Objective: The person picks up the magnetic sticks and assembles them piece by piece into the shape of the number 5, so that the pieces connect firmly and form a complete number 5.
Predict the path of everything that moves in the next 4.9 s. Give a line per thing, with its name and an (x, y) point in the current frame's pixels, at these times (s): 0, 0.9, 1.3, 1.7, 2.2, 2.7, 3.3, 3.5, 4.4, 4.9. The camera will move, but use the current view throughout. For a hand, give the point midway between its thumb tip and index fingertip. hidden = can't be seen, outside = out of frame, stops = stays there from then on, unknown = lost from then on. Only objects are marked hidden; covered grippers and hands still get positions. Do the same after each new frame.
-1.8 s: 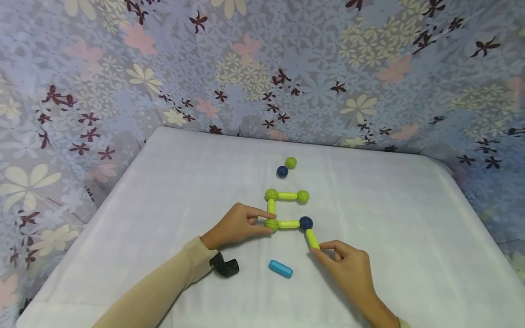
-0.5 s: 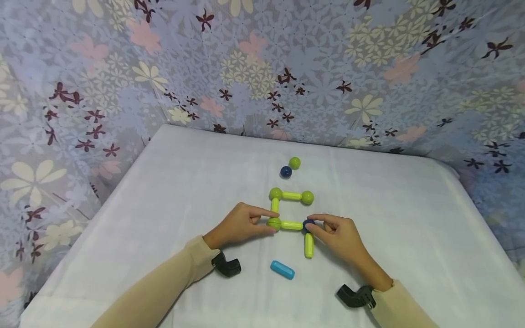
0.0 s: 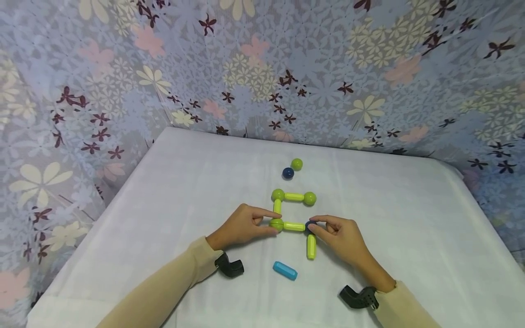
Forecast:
dark blue magnetic ball: (288, 173) (291, 173) (289, 173) (289, 173) (276, 176) (273, 214) (311, 266) stops
left hand: (286, 226) (297, 176) (297, 172) (297, 174) (285, 176) (283, 216) (319, 267) (322, 269) stops

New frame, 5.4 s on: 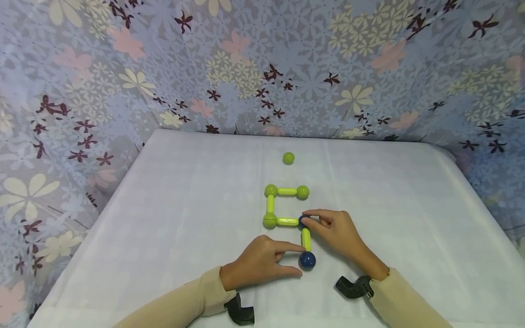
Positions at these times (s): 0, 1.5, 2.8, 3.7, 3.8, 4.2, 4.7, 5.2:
light blue magnetic stick: (280, 267) (280, 267) (280, 254) (289, 256) stops
left hand: (310, 261) (278, 271) (279, 254) (286, 255) (285, 255) (283, 252) (277, 171) (293, 154)
right hand: (309, 217) (310, 215) (318, 255) stops

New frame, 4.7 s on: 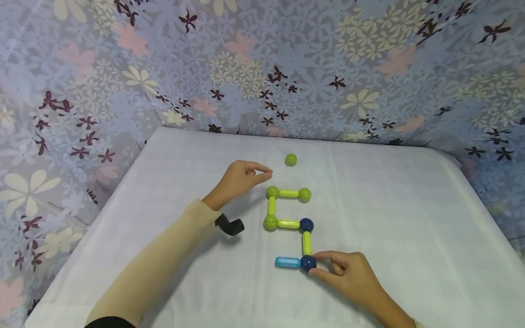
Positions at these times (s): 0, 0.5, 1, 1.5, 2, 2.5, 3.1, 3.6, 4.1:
dark blue magnetic ball: (308, 263) (310, 264) (311, 264) (310, 264) (310, 264) (311, 264) (307, 264) (307, 262) (312, 252)
lime green magnetic ball: (290, 159) (290, 159) (291, 160) (296, 162) (308, 170) (303, 172) (256, 194) (266, 253) (272, 253)
left hand: (279, 175) (296, 157) (296, 159) (298, 158) (312, 169) (310, 174) (267, 196) (274, 253) (281, 254)

